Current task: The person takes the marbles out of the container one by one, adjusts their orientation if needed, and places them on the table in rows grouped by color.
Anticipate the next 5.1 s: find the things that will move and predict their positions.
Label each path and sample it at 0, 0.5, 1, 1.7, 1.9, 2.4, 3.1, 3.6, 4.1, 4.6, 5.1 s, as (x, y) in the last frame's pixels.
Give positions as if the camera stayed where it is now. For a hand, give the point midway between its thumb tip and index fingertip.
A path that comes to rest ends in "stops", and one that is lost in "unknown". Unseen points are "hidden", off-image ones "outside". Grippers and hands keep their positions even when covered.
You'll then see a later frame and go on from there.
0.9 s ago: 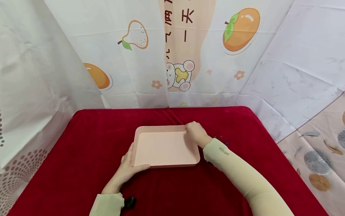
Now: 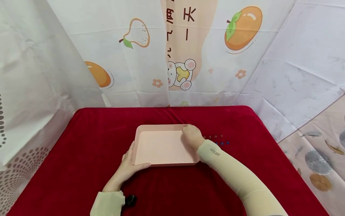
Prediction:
green glass marble: hidden hidden (191, 129) (199, 124) (202, 124) (210, 124) (219, 125) (224, 127) (226, 133) (226, 135) hidden
right hand: (186, 135) (188, 133) (189, 130) (199, 125) (201, 125) (210, 124) (220, 126) (224, 128) (226, 134) (225, 136) unknown

